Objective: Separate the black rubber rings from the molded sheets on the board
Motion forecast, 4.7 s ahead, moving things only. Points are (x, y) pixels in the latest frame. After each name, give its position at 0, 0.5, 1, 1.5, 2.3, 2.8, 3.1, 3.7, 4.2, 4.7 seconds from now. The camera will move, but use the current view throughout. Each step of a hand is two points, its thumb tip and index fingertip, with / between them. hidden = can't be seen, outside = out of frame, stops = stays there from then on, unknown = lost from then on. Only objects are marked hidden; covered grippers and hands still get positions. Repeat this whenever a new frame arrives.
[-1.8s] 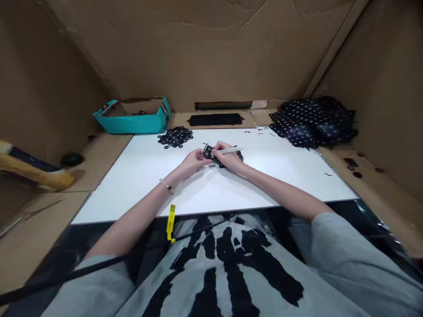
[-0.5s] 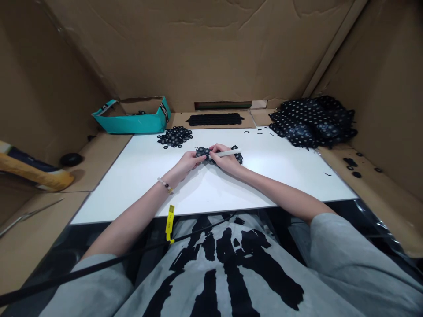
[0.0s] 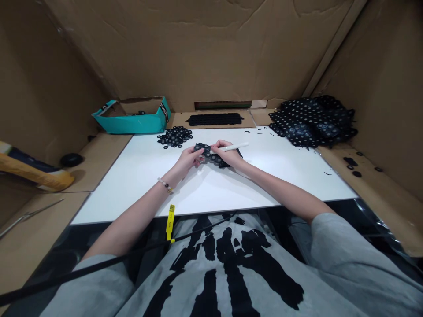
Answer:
left hand: (207, 150)/(204, 151) (211, 157)/(207, 157) (210, 155)/(204, 159) (210, 155)/(204, 159) (209, 154)/(204, 158) (210, 155)/(205, 158) (213, 160)/(207, 160) (209, 157)/(205, 160) (209, 156)/(201, 161) (210, 154)/(206, 155)

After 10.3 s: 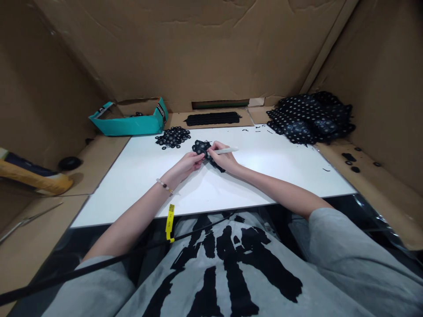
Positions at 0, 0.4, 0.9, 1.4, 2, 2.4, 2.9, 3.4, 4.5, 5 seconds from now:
white pen-like tool: (223, 151) (227, 148) (229, 147) (230, 146) (223, 151) (231, 147) (231, 147) (223, 151) (234, 142) (232, 143)
right hand: (209, 150)/(214, 154) (210, 147)/(213, 151) (209, 147)/(213, 152) (209, 147)/(213, 151) (208, 150)/(213, 154) (209, 147)/(213, 151) (210, 147)/(214, 152) (209, 151)/(214, 155) (211, 139)/(220, 145) (210, 144)/(218, 148)

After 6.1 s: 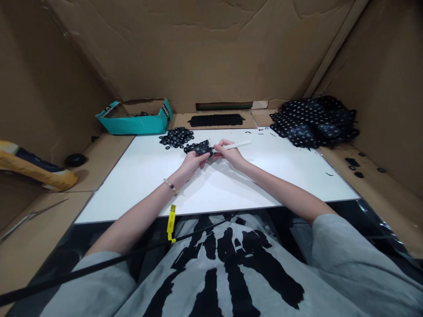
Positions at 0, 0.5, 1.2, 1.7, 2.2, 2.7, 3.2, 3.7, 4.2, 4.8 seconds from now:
black perforated rubber sheet: (200, 148) (199, 148) (199, 147) (203, 148) (218, 148) (213, 145) (190, 168) (190, 169) (193, 167) (194, 167)
white pen-like tool: (234, 145) (234, 145) (242, 129) (240, 142) stops
left hand: (212, 154)/(208, 156) (211, 153)/(207, 157) (210, 150)/(206, 153) (212, 153)/(208, 157) (193, 136)/(197, 135) (190, 152)/(189, 152) (191, 147)/(191, 145) (217, 150)/(216, 151) (195, 144)/(195, 137) (194, 141)/(194, 141)
right hand: (211, 145)/(219, 149) (211, 145)/(220, 149) (225, 140)/(225, 136) (209, 143)/(211, 157) (225, 141)/(223, 143) (234, 123)/(230, 129) (218, 157)/(221, 157) (214, 153)/(219, 156) stops

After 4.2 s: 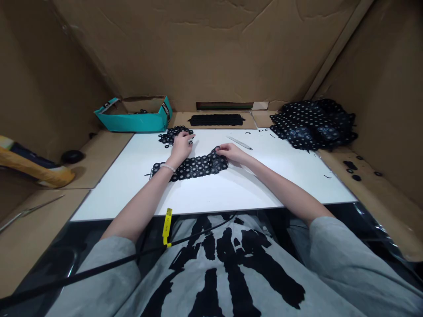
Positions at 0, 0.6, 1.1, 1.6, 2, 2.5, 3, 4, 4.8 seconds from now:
black perforated rubber sheet: (192, 166) (194, 166) (196, 169) (195, 168) (197, 167) (202, 169) stops
left hand: (195, 143)/(196, 137) (194, 140)/(194, 140) (213, 154)/(210, 157) (215, 159)/(209, 155) (191, 141)/(192, 142) (211, 158)/(211, 159) (213, 154)/(211, 154) (204, 151)/(208, 146) (192, 147)/(192, 147)

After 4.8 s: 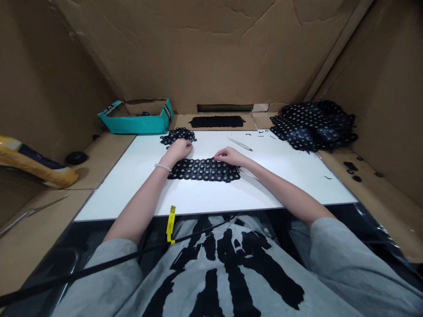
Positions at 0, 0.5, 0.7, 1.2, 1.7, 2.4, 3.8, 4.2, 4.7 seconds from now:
black perforated rubber sheet: (204, 170) (204, 170) (205, 170) (202, 168) (204, 171) (205, 166) (209, 165) stops
left hand: (193, 148)/(193, 149) (218, 163)/(213, 158) (215, 159)/(212, 159) (189, 138)/(189, 131) (214, 162)/(210, 161) (188, 135)/(190, 132) (185, 134)/(185, 131) (214, 161)/(212, 157) (207, 151)/(208, 152)

